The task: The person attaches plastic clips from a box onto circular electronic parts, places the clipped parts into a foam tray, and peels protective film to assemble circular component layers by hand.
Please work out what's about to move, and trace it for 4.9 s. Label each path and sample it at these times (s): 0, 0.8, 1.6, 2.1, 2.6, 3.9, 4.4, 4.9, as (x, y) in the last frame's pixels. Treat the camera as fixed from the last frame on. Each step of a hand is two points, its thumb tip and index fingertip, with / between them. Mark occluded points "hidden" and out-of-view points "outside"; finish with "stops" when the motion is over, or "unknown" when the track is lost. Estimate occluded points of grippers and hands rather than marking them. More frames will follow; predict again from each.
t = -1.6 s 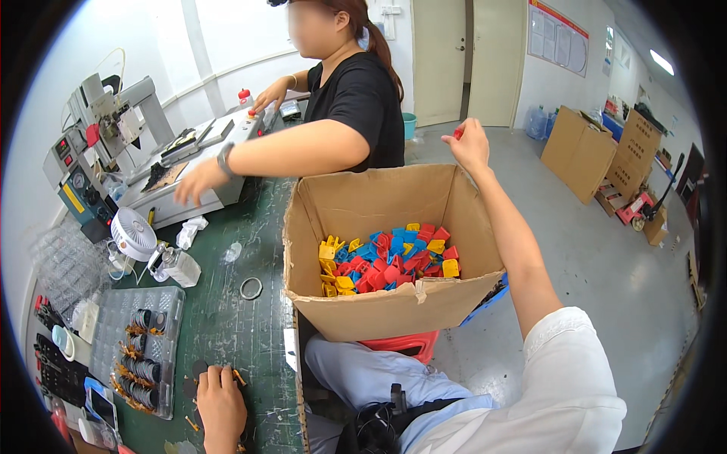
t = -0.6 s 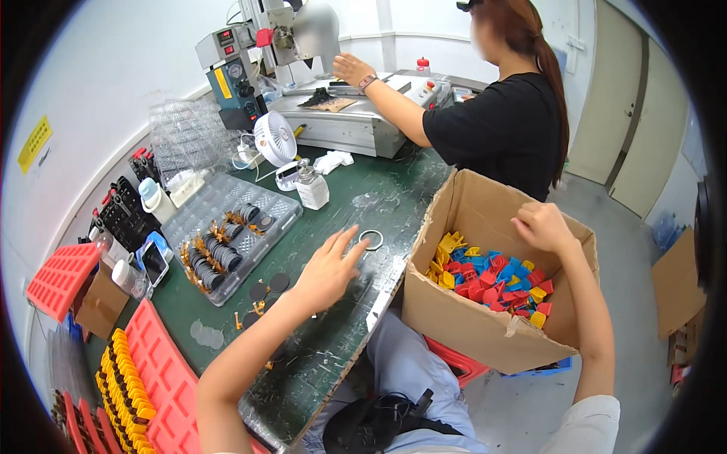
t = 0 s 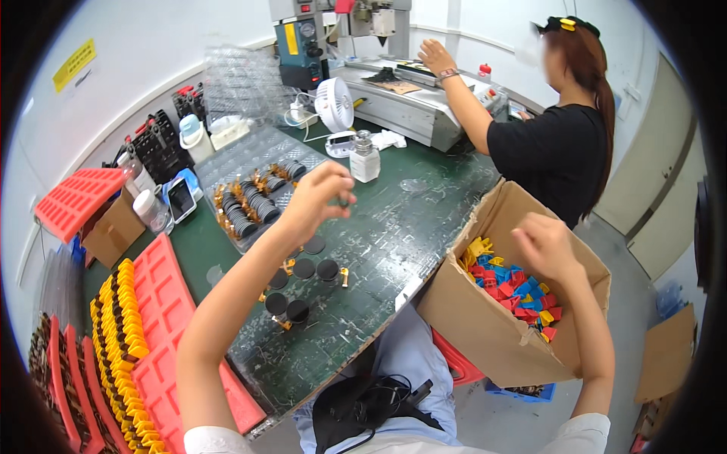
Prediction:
metal ring: (338, 201) (317, 258) (285, 246) (326, 259) (336, 265) (340, 269) (338, 273) (335, 279)
black disc with ribbon cable: (327, 270) (327, 270) (327, 270) (339, 277) (337, 236) (319, 262) (324, 263) (329, 265)
left hand: (351, 195)/(357, 187) (317, 248)/(324, 242) (300, 250)/(283, 229) (335, 274)/(326, 240) (344, 282)/(334, 244) (347, 288)/(338, 248) (345, 290)/(338, 250) (335, 281)/(339, 259)
right hand: (515, 237)/(522, 242) (263, 380)/(259, 367) (345, 277)/(318, 272) (359, 293)/(359, 284) (359, 240)/(354, 243) (351, 261)/(350, 256) (348, 266)/(351, 262) (344, 283)/(365, 284)

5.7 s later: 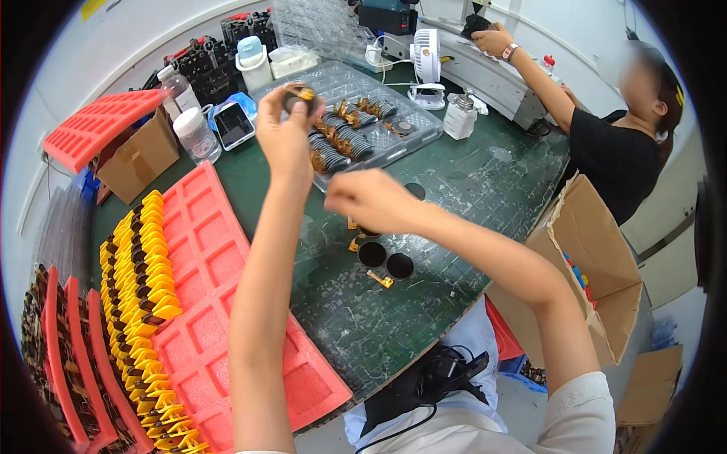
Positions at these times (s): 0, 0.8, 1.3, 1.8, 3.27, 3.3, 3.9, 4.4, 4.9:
metal ring: (299, 102) (293, 122) (285, 128) (284, 127) (457, 264) (459, 264) (464, 269) (469, 269) (483, 253)
black disc with ribbon cable: (299, 102) (293, 122) (285, 128) (284, 127) (457, 264) (459, 264) (464, 269) (469, 269) (483, 253)
clear round film: hidden hidden hidden hidden hidden hidden hidden (507, 261) (493, 252)
left hand: (308, 106)/(302, 91) (292, 107)/(290, 105) (286, 113)/(284, 107) (287, 114)/(285, 107) (462, 262)/(464, 261) (462, 262)/(464, 260) (466, 283)/(470, 264) (468, 289)/(476, 259) (481, 275)/(490, 236)
right hand: (335, 201)/(339, 200) (313, 227)/(313, 219) (310, 232)/(308, 218) (300, 226)/(304, 220) (514, 258)/(517, 252) (513, 262)/(515, 256) (509, 272)/(510, 265) (515, 262)/(515, 256) (507, 254)/(506, 249)

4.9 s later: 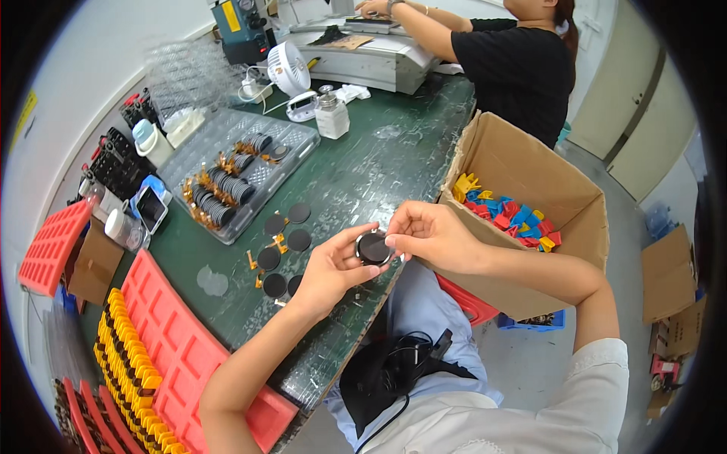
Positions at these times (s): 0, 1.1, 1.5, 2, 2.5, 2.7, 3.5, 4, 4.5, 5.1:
metal ring: (374, 247) (373, 243) (486, 169) (484, 178) (479, 176) (481, 174) (479, 176) (491, 171) (490, 179) (495, 182)
black disc with ribbon cable: (374, 247) (402, 231) (493, 166) (486, 177) (482, 175) (484, 173) (483, 174) (495, 170) (494, 177) (500, 180)
yellow plastic clip: hidden hidden hidden (498, 211) (500, 174) (499, 171) (495, 186) (477, 185) (476, 193) (481, 195)
yellow plastic clip: hidden hidden hidden hidden hidden hidden hidden (489, 197) (500, 170) (501, 176)
left hand: (378, 271)/(378, 227) (374, 238)/(369, 230) (481, 153)/(479, 159) (493, 178)/(489, 171) (488, 174)/(484, 169) (489, 171)/(484, 168) (490, 175)/(484, 170) (497, 173)/(495, 173) (496, 180)/(490, 179) (502, 184)/(496, 182)
right hand: (392, 242)/(393, 237) (470, 194)/(460, 176) (469, 201)/(461, 185) (502, 223)/(492, 200) (501, 177)/(496, 171) (503, 171)/(499, 169) (491, 203)/(486, 199) (491, 198)/(495, 198) (506, 164)/(499, 165) (505, 172)/(498, 171)

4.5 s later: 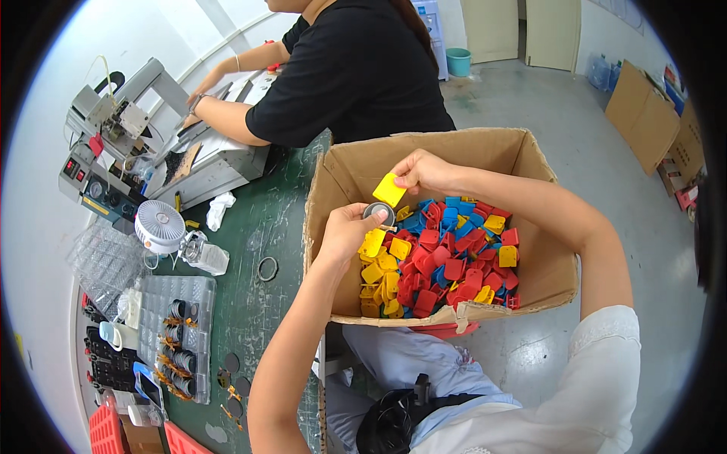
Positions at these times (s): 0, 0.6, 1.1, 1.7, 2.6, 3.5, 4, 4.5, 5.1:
metal ring: (378, 216) (384, 218) (282, 258) outside hidden hidden hidden hidden hidden
black disc with ribbon cable: (378, 216) (384, 218) (281, 260) outside hidden outside stops
yellow plastic clip: (371, 243) (376, 244) (287, 293) hidden hidden hidden hidden hidden hidden
yellow plastic clip: (390, 190) (393, 199) (292, 222) outside outside stops
metal ring: (267, 269) (267, 269) (267, 269) (267, 269) hidden (273, 274) (265, 400) (266, 394) (243, 396)
black disc with ribbon cable: (232, 362) (232, 362) (232, 362) (232, 362) (232, 362) (232, 362) (232, 362) (247, 344) (226, 368)
left hand: (384, 214)/(381, 213) (392, 216)/(387, 215) (289, 264)/(288, 259) outside outside (249, 440)/(254, 423) (249, 392)/(262, 376) (282, 398)/(263, 372) (264, 400)/(233, 378)
right hand: (390, 182)/(385, 187) (393, 194)/(386, 196) (399, 153)/(381, 172) (254, 235)/(257, 238) (249, 336)/(248, 337) (284, 282)/(259, 258) (232, 374)/(224, 353) (247, 351)/(241, 328) (226, 364)/(225, 359)

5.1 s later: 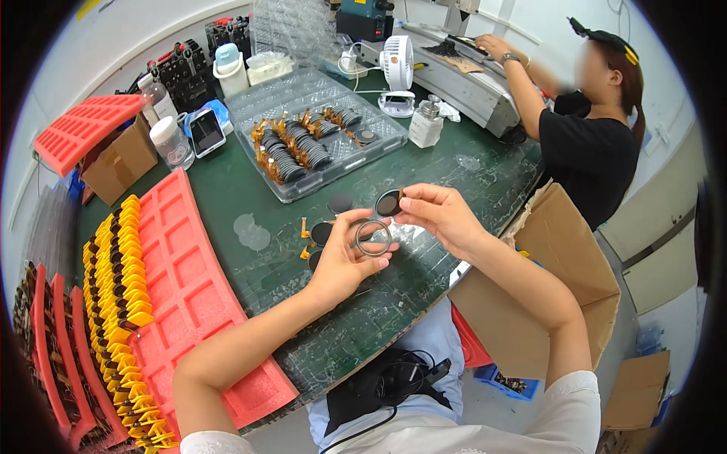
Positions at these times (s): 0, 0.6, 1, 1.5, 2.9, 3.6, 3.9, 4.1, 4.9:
metal ring: (373, 237) (374, 238) (375, 240) (373, 242) (226, 176) (255, 173) (374, 209) (441, 220) (531, 210)
black disc with ribbon cable: (390, 203) (373, 238) (374, 239) (373, 242) (228, 176) (256, 173) (375, 210) (446, 221) (536, 211)
clear round film: hidden hidden hidden hidden hidden hidden (376, 209) (443, 223) hidden
left hand: (386, 259)/(376, 215) (387, 262)/(368, 218) (388, 262)/(368, 220) (387, 263)/(368, 222) (229, 156)/(220, 159) (248, 161)/(272, 146) (362, 188)/(393, 187) (436, 194)/(462, 202) (542, 199)/(546, 211)
right hand: (406, 202)/(395, 196) (394, 237)/(396, 230) (393, 238)/(395, 231) (392, 240)/(396, 233) (265, 234)/(263, 229) (300, 267)/(292, 266) (400, 205)/(399, 200) (457, 213)/(458, 209) (530, 236)/(533, 245)

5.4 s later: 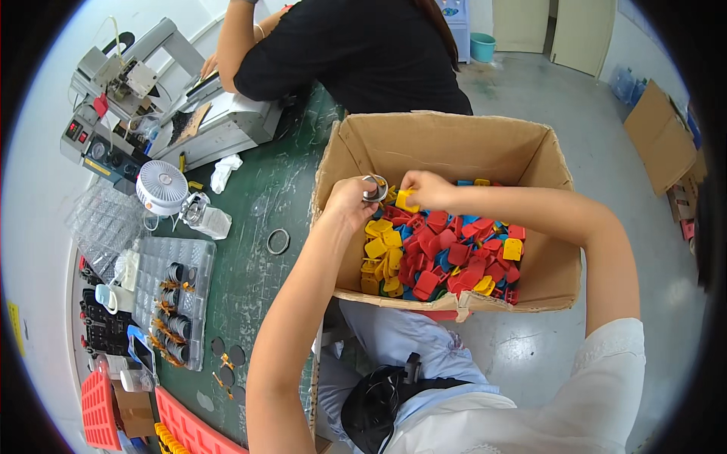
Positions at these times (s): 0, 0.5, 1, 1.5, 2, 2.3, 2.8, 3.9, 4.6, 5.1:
metal ring: (374, 188) (372, 191) (373, 190) (375, 172) (375, 183) (376, 180) (385, 187) (384, 176) outside outside
black disc with ribbon cable: (374, 188) (372, 191) (373, 190) (375, 172) (375, 183) (376, 180) (385, 187) (384, 176) outside outside
yellow plastic clip: (408, 200) (395, 181) (394, 185) (388, 194) (379, 208) (372, 207) (380, 212) (378, 202) hidden hidden
yellow plastic clip: hidden hidden hidden hidden hidden (402, 214) (391, 158) (386, 153) (175, 450) outside
left hand: (368, 186)/(373, 178) (374, 187)/(378, 179) (375, 189)/(380, 178) (380, 171)/(379, 165) (384, 176)/(387, 173) (384, 179)/(380, 177) (390, 184)/(387, 182) (390, 174)/(385, 173) outside outside
right hand: (401, 206)/(400, 196) (396, 177)/(391, 175) (392, 176)/(388, 177) (422, 250)/(388, 252) (414, 246)/(388, 238) (399, 221)/(403, 204) (394, 146)/(391, 151) (396, 141)/(389, 144) (281, 222)/(255, 198) (314, 226)/(267, 212)

